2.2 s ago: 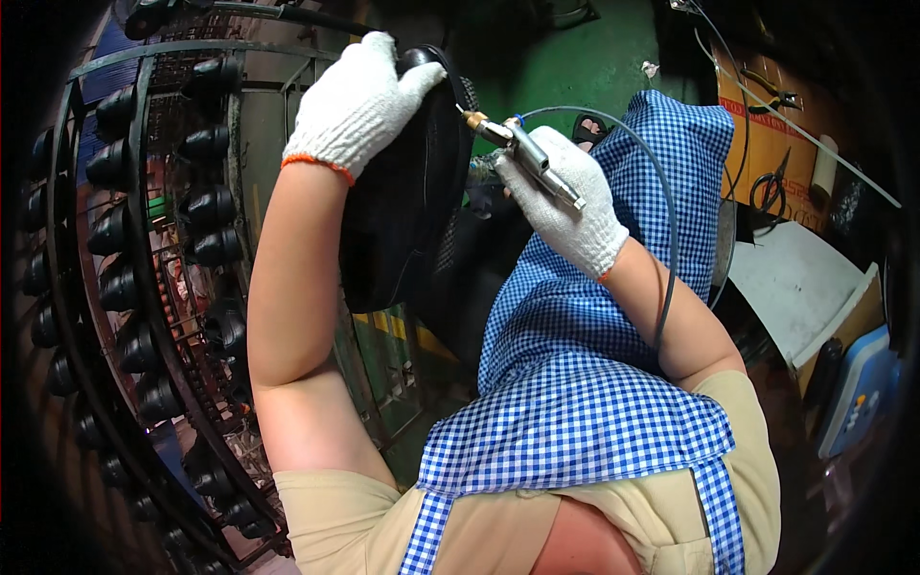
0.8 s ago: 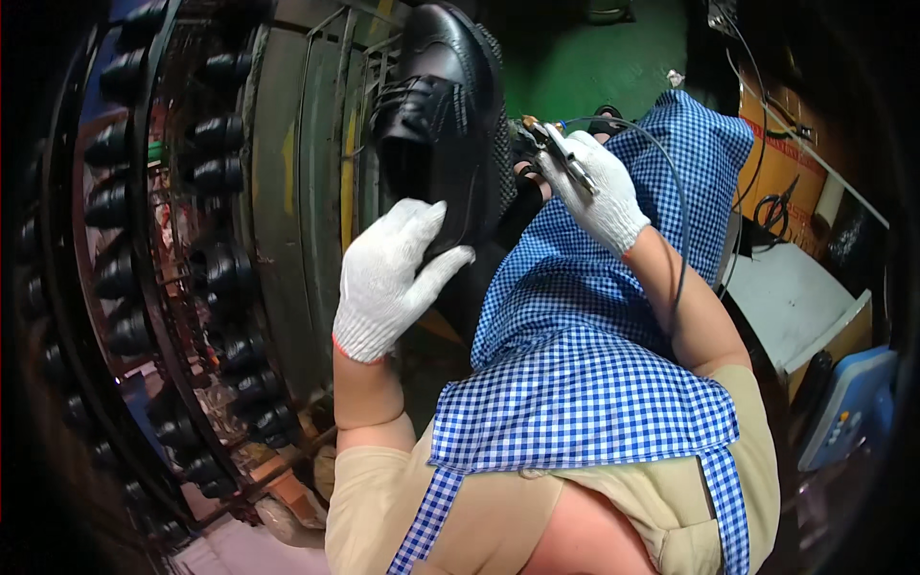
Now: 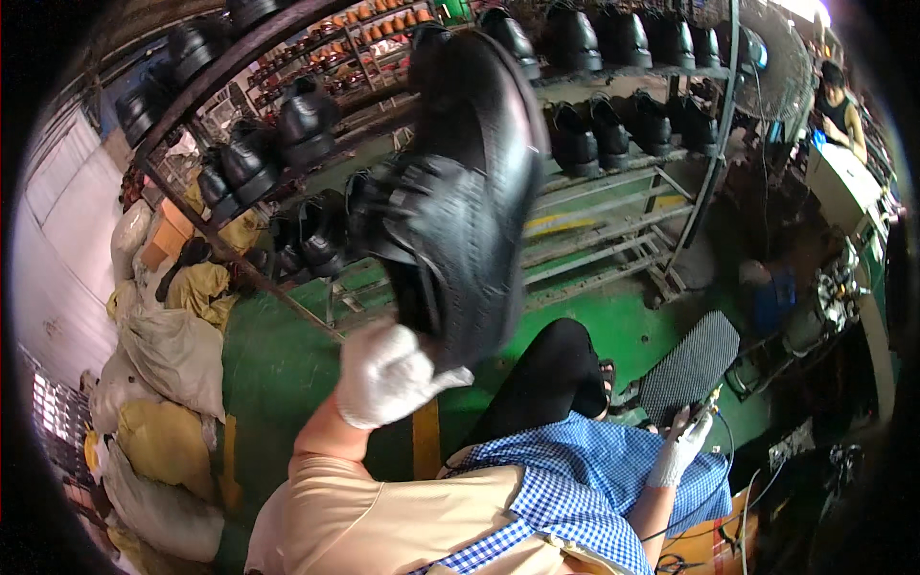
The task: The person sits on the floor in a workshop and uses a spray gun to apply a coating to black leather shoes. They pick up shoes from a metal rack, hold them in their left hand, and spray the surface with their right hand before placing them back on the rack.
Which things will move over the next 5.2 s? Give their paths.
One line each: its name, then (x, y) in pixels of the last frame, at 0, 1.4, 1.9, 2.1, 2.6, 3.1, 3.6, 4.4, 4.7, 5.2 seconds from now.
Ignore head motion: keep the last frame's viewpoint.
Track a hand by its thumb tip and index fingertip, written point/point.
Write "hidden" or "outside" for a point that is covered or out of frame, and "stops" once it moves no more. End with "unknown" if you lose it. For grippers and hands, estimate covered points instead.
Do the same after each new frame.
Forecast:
metal spray gun with hose: (701, 411) (705, 407) (704, 413) (704, 413) (708, 416) (676, 436) (658, 420) (687, 451) (688, 436) (690, 433)
black leather shoe: (463, 201) (368, 90) (368, 90) (368, 90) (368, 90) hidden hidden hidden hidden hidden
black leather shoe: (306, 122) (292, 128) (602, 282) (692, 319) (705, 352) (713, 359) (695, 358) (726, 379) (714, 372) (706, 367)
left hand: (473, 379)/(416, 373) (285, 119)/(276, 146) (588, 360)/(554, 361) (683, 382)/(660, 377) (689, 432)/(676, 420) (648, 428)/(669, 408) (637, 337)/(647, 327) (651, 392)/(663, 386) (622, 410)/(653, 414) (613, 404)/(644, 413)
right hand: (684, 408)/(693, 407) (693, 408)/(700, 406) (693, 407)/(713, 395) (693, 412)/(714, 397) (691, 425)/(709, 407) (663, 436)/(675, 430) (648, 423)/(657, 418) (679, 446)/(676, 438) (680, 430)/(675, 427) (681, 425)/(678, 423)

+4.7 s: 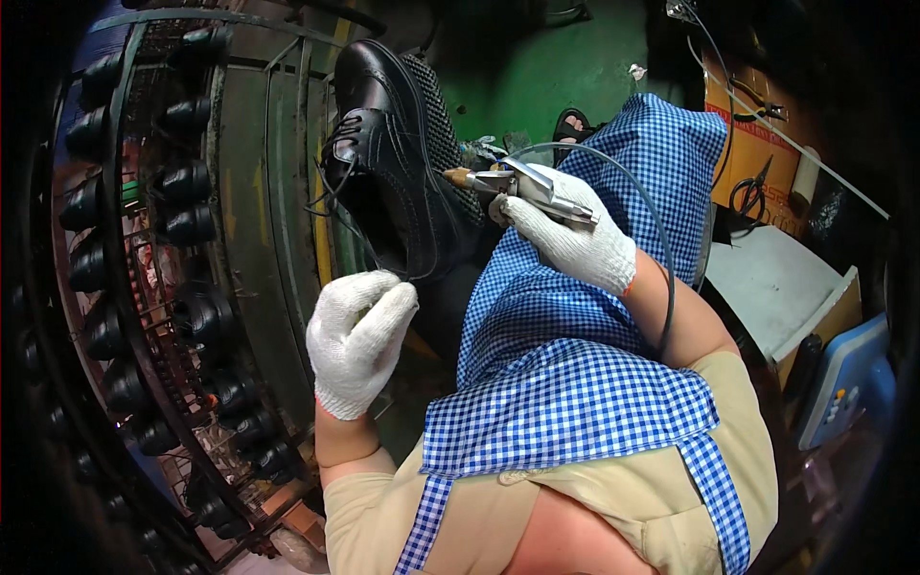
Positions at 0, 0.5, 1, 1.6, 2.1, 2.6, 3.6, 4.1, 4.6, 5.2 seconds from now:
metal spray gun with hose: (523, 188) (517, 187) (540, 222) (586, 257) (596, 163) (513, 127) (555, 217) (608, 259) (620, 204) (573, 105)
black leather shoe: (391, 161) (389, 163) (386, 166) (416, 154) (491, 120) (395, 157) (403, 174) (416, 168) (438, 139) (451, 137)
swivel shoe stand with textured pad: (440, 137) (440, 137) (438, 138) (443, 133) (447, 124) (451, 117) (430, 103) (398, 99) (417, 122) (437, 148)
left hand: (410, 309)/(411, 293) (404, 310)/(414, 293) (409, 311)/(425, 289) (434, 262)/(472, 228) (481, 93)/(475, 58) (392, 28)/(357, 23) (420, 296)/(424, 273) (460, 262)/(493, 228) (505, 174)/(508, 127) (482, 60)/(443, 32)
right hand: (498, 208)/(499, 203) (486, 209)/(490, 202) (509, 245)/(522, 239) (556, 276)/(567, 266) (561, 175)/(567, 170) (483, 142)/(491, 136) (529, 238)/(533, 227) (581, 279)/(594, 269) (589, 213)/(597, 205) (537, 115)/(543, 105)

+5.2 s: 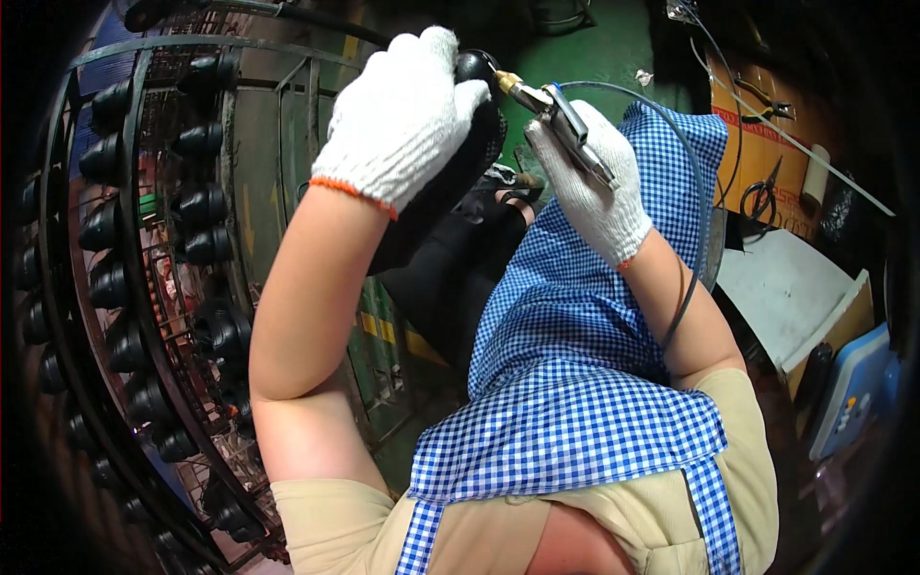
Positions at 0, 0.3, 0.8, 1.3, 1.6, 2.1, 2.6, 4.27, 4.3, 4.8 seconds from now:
metal spray gun with hose: (563, 124) (518, 143) (493, 221) (549, 181) (535, 157) (528, 108) (514, 100) (513, 178) (518, 178) (548, 222)
black leather shoe: (448, 161) (397, 183) (386, 190) (389, 187) (411, 174) (247, 443) (188, 485) hidden hidden hidden
black leather brogue shoe: hidden hidden hidden hidden hidden (209, 521) hidden (393, 165) (394, 160) (397, 171)
left hand: (471, 84)/(434, 59) (434, 64)/(391, 55) (393, 68)/(350, 70) (335, 217)/(301, 189) (434, 296)/(412, 279) (348, 494)/(327, 517) (197, 483)/(193, 482) (426, 251)/(416, 267) (426, 255)/(412, 266) (421, 297)/(404, 288)
right hand: (528, 137)/(535, 125) (490, 160)/(498, 155) (469, 236)/(473, 219) (530, 200)/(533, 184) (515, 167)/(511, 157) (510, 124)/(517, 102) (499, 121)/(507, 102) (498, 205)/(501, 180) (505, 208)/(502, 180) (521, 244)/(521, 231)

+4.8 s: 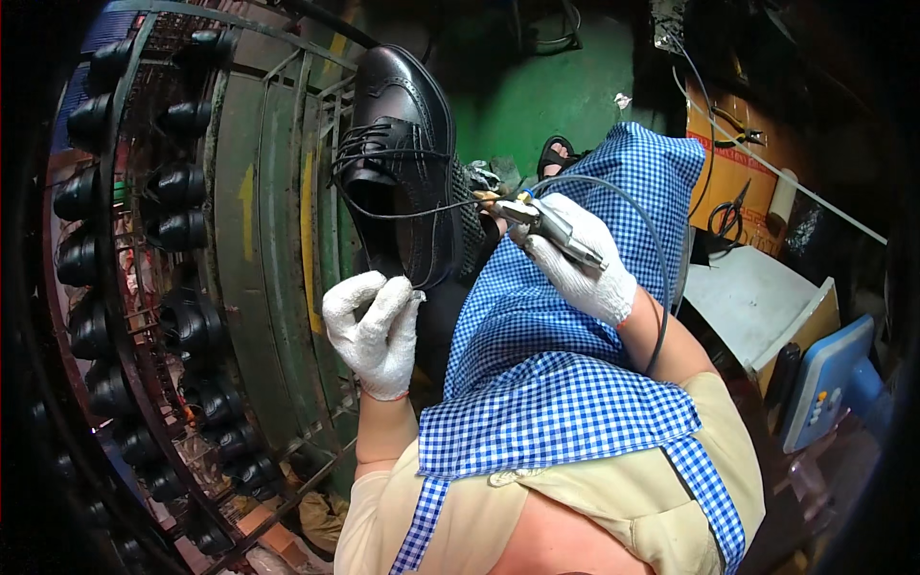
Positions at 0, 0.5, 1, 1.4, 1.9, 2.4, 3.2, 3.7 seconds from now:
metal spray gun with hose: (546, 226) (526, 215) (535, 250) (572, 277) (566, 165) (518, 163) (512, 232) (592, 278)
black leather brogue shoe: (402, 165) (401, 168) (402, 175) (416, 167) (477, 139) (402, 172) (395, 193) (413, 194)
swivel shoe stand with textured pad: (463, 208) (463, 208) (462, 194) (478, 176) (465, 177) (453, 178) (441, 154) (448, 156)
left hand: (416, 295)/(404, 283) (410, 300)/(403, 286) (393, 306)/(406, 292) (434, 267)/(467, 242) (469, 100)/(471, 68) (318, 157)/(300, 121) (397, 315)/(384, 285) (465, 292)/(497, 257)
right hand: (520, 245)/(520, 233) (503, 232)/(496, 216) (513, 273)/(522, 264) (544, 297)/(554, 286) (538, 180)/(548, 175) (488, 174)/(495, 168) (495, 253)/(499, 245) (571, 300)/(579, 290)

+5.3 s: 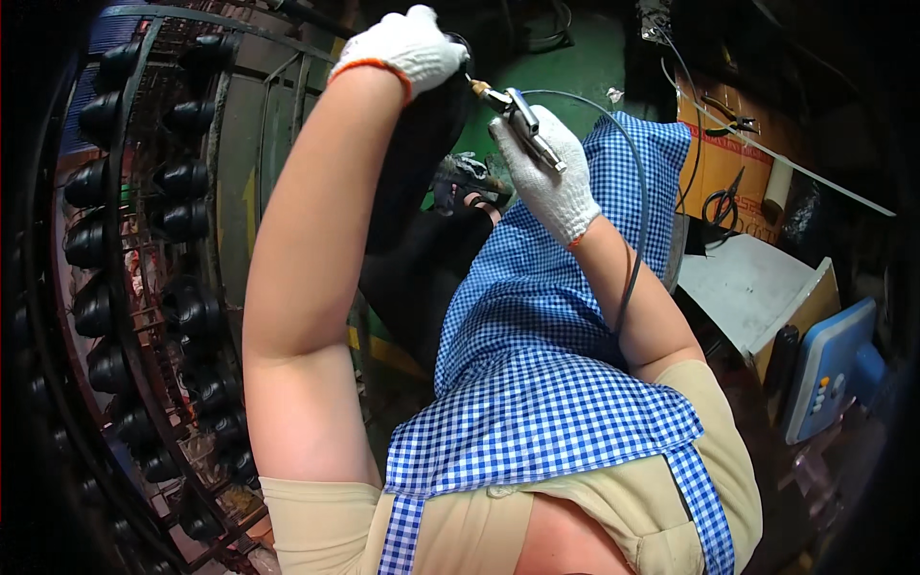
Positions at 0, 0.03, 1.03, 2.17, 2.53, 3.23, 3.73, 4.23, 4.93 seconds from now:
metal spray gun with hose: (523, 122) (518, 127) (534, 177) (565, 162) (557, 160) (562, 135) (533, 152) (583, 145) (549, 135)
black leather brogue shoe: (420, 141) (415, 143) (387, 149) (393, 188) (396, 190) (400, 196) (394, 196) (401, 193) (400, 203)
left hand: (459, 47)/(411, 24) (452, 47)/(402, 25) (351, 53)/(333, 54) (387, 264)/(373, 231) (386, 263)/(374, 235) (386, 271)/(371, 241) (385, 267)/(370, 240) (391, 263)/(376, 239) (397, 334)/(390, 318)
right hand: (492, 131)/(503, 128) (487, 137)/(499, 133) (514, 185)/(520, 174) (540, 175)/(529, 154) (524, 175)/(515, 160) (531, 139)/(526, 138) (502, 163)/(499, 136) (545, 161)/(540, 124) (526, 148)/(523, 118)

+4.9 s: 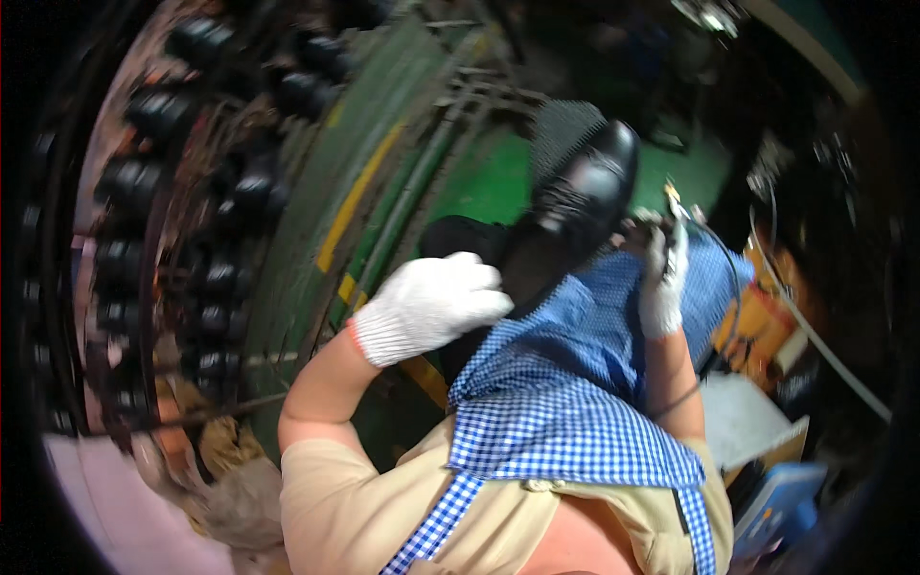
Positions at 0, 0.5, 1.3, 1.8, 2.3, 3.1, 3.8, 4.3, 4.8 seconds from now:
metal spray gun with hose: (674, 230) (668, 214) (604, 261) (697, 273) (719, 284) (733, 269) (713, 245) (722, 280) (677, 202)
black leather brogue shoe: (568, 216) (373, 239) (566, 230) (580, 233) (591, 236) (599, 241) (577, 246) (562, 235) (200, 382)
left hand: (488, 324)/(492, 307) (403, 374)/(392, 367) (507, 304)/(487, 270) (536, 296)/(532, 261) (546, 296)/(531, 260) (556, 299)/(537, 260) (535, 303)/(521, 276) (519, 293)/(521, 266) (228, 428)/(223, 415)
right hand: (654, 230)/(660, 205) (651, 211)/(652, 200) (586, 252)/(594, 242) (683, 270)/(678, 249) (701, 285)/(700, 261) (719, 267)/(710, 248) (679, 251)/(702, 204) (696, 277)/(705, 242) (663, 209)/(678, 178)

